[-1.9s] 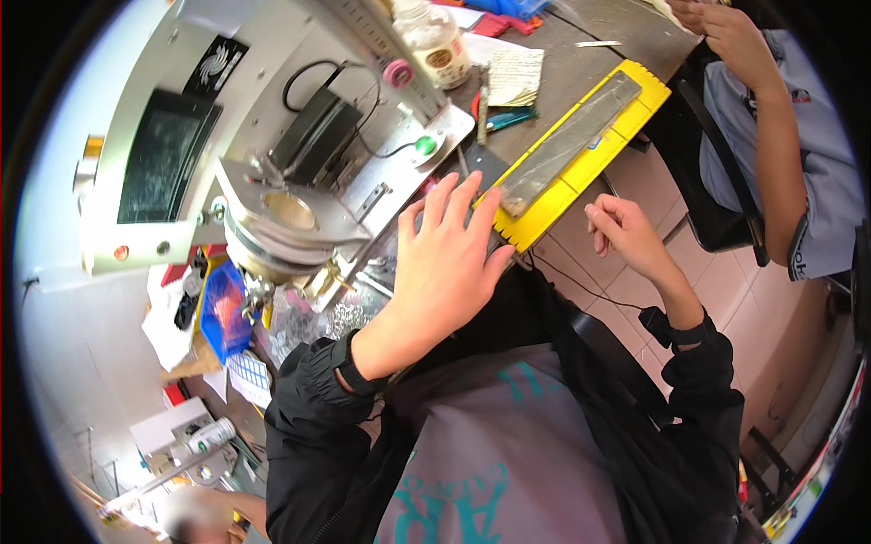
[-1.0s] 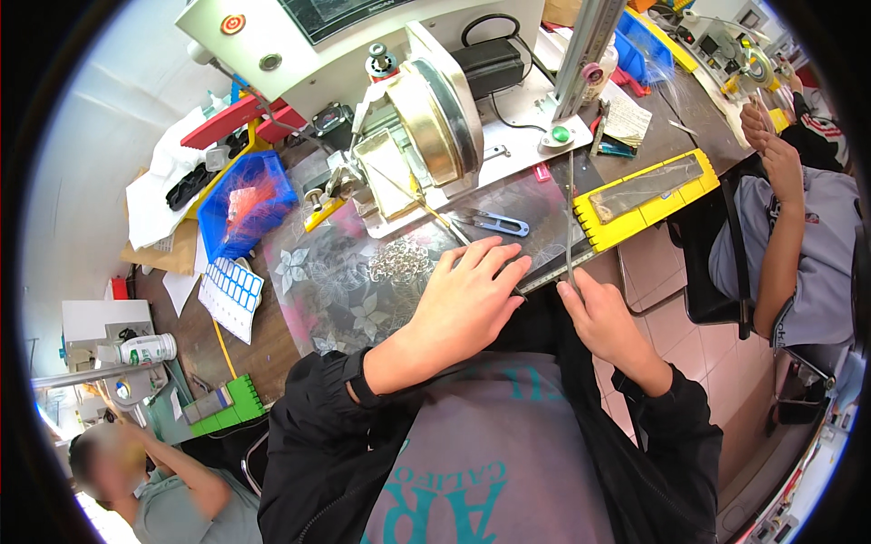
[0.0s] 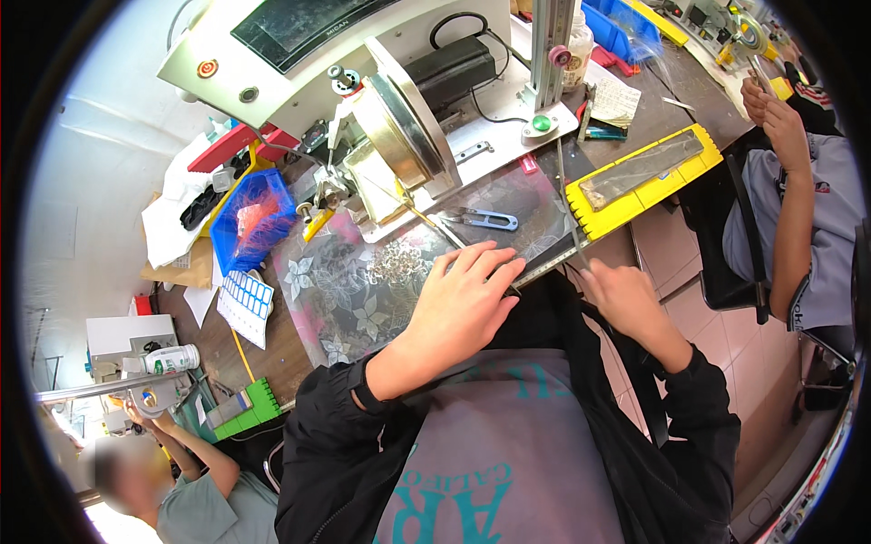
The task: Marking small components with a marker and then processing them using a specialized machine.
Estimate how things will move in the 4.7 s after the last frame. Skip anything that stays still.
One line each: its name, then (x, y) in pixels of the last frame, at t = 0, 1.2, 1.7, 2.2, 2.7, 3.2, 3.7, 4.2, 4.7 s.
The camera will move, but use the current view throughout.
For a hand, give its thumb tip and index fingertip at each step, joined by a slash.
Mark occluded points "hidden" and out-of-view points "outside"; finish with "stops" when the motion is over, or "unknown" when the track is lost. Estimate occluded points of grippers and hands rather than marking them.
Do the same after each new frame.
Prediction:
long thin dark strip: (568, 218) (574, 206) (562, 195) stops
left hand: (510, 301)/(522, 264) (467, 321)/(474, 293) (399, 324)/(398, 311) (410, 310)/(407, 299) (414, 297)/(408, 295) (391, 299)/(386, 298) (388, 305)/(377, 294) (334, 245)/(321, 228) (344, 177)/(344, 175)
right hand: (583, 274)/(596, 278) (605, 270)/(616, 270) (462, 310)/(425, 286) (462, 307)/(421, 285) (464, 308)/(424, 286) (457, 313)/(422, 286) (410, 297)/(416, 294) (418, 281)/(435, 284) (424, 304)/(439, 304)

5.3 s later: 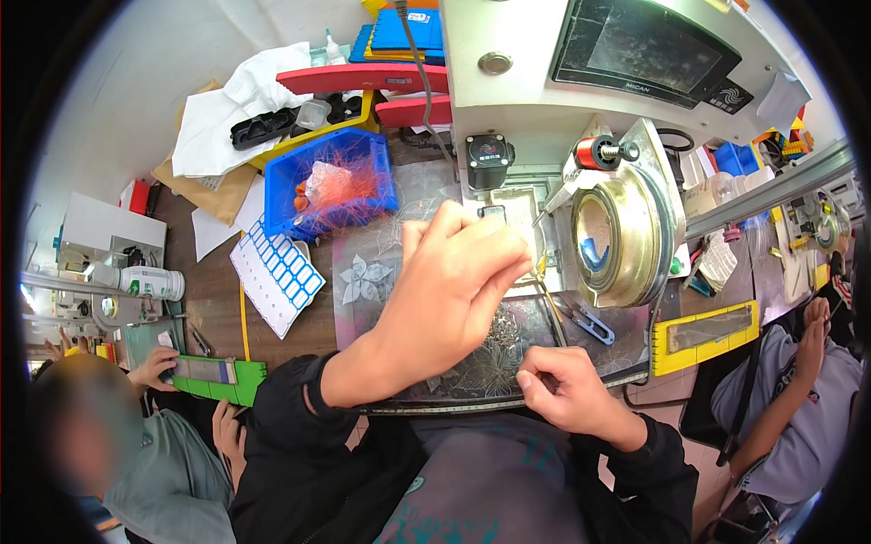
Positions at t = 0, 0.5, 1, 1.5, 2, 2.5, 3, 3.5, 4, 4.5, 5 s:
left hand: (514, 269)/(514, 268) (435, 269)/(442, 273) (414, 224)/(432, 230) (423, 194)/(458, 194) (435, 170)/(487, 204) (444, 182)/(474, 196) (458, 192)/(477, 199) (451, 203)/(462, 207) (455, 210)/(471, 217) (454, 220)/(468, 221) (449, 220)/(465, 214)
right hand: (517, 379)/(532, 384) (529, 262)/(528, 283) (524, 242)/(531, 265) (520, 240)/(529, 266) (510, 241)/(518, 262) (514, 241)/(517, 263) (522, 347)/(522, 348) (575, 384)/(580, 369) (807, 304)/(807, 300) unknown

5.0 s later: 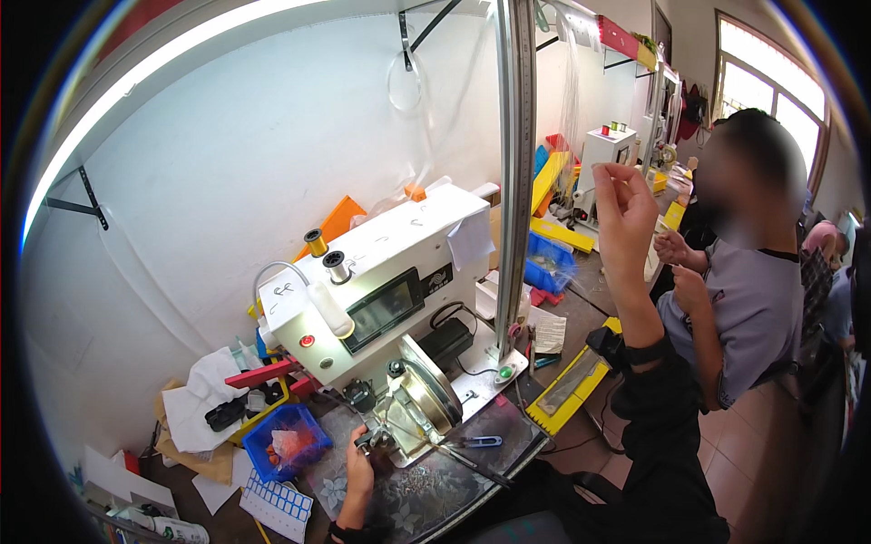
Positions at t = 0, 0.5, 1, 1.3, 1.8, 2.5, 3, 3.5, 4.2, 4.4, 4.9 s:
left hand: (364, 434)/(373, 426) (337, 441)/(341, 431) (457, 512)/(470, 486) (411, 516)/(420, 516) outside (310, 501)/(309, 504) (413, 478)/(408, 478) (432, 471)/(431, 467) (407, 434)/(403, 410) (412, 434)/(407, 410) (400, 422)/(401, 416)
right hand: (597, 169)/(596, 168) (617, 231)/(616, 229) (456, 515)/(457, 509) (468, 528)/(461, 522) (460, 498)/(481, 486) (548, 416)/(561, 415) (523, 438)/(513, 419) (453, 458)/(445, 441) (450, 386)/(436, 379) (450, 391)/(439, 384) (449, 392)/(442, 386)

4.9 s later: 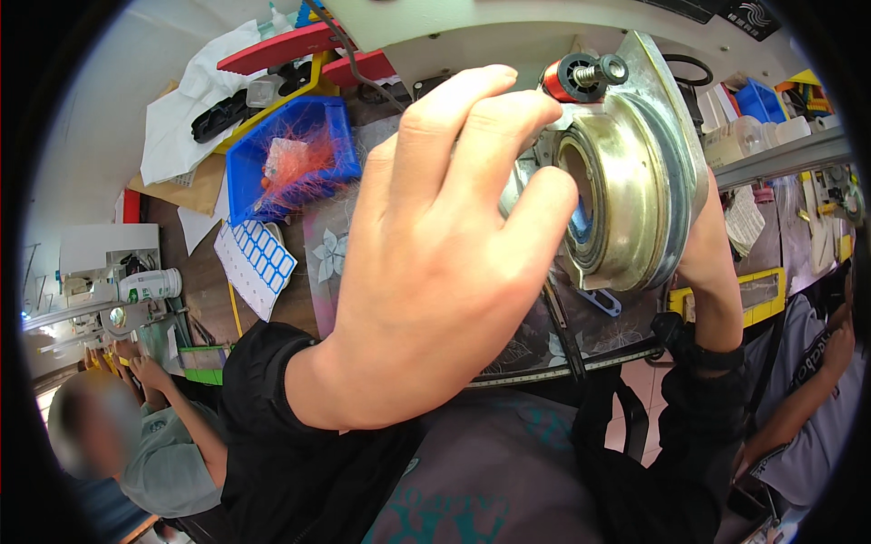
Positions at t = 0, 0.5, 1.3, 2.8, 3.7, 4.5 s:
left hand: (513, 210)/(529, 204) (368, 256)/(371, 249) (401, 232)/(402, 223) (423, 196)/(455, 181) (499, 361)/(497, 366) (487, 186)/(490, 177)
right hand: (622, 200)/(617, 179) (709, 207)/(720, 231) (691, 202)/(692, 214) (608, 337)/(624, 332) (540, 282)/(513, 298) (504, 179)/(491, 179)

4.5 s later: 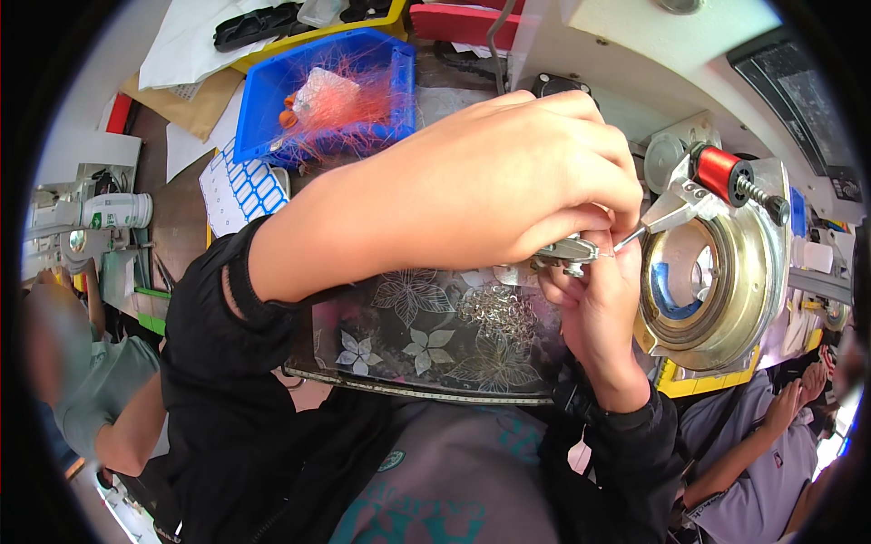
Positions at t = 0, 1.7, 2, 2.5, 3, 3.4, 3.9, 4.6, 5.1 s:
thin applicator stick: hidden hidden (637, 380) (634, 374) (626, 375) (552, 303) stops
left hand: (601, 228)/(603, 219) (498, 337)/(528, 346) (487, 328)/(525, 336) (494, 335)/(523, 338) (497, 333)/(523, 338) (494, 332)/(523, 337) (494, 328)/(525, 335) (496, 335)/(525, 339) (476, 340)/(510, 352)
right hand: (591, 213)/(573, 206) (547, 335)/(548, 313) (601, 483)/(618, 467) (600, 477)/(615, 475) (583, 474)/(607, 458) (529, 332)/(550, 310) (636, 346)/(643, 361) (634, 332)/(635, 341) (633, 334)/(636, 343)

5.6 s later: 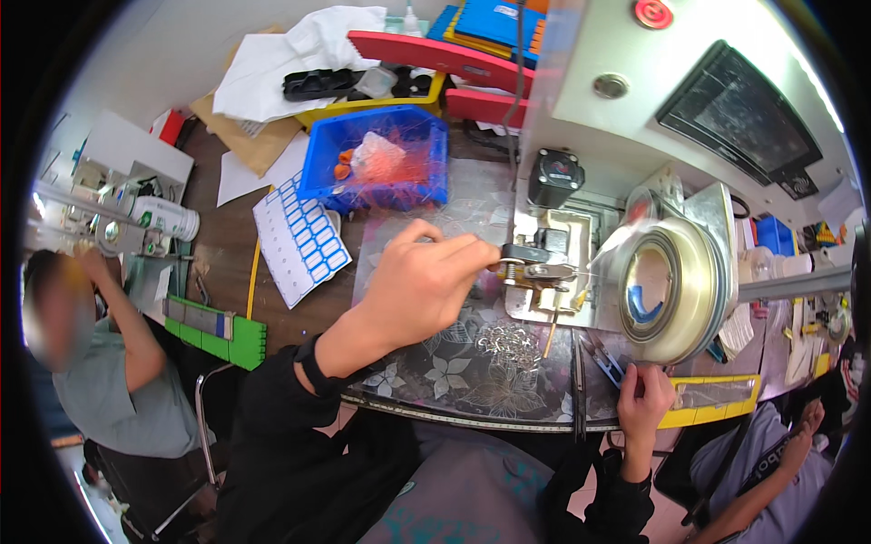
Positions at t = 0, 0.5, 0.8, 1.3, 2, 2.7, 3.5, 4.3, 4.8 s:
left hand: (471, 263)/(489, 256) (476, 265)/(490, 248) (509, 288)/(516, 240) (513, 290)/(516, 241) (498, 286)/(501, 239) unknown

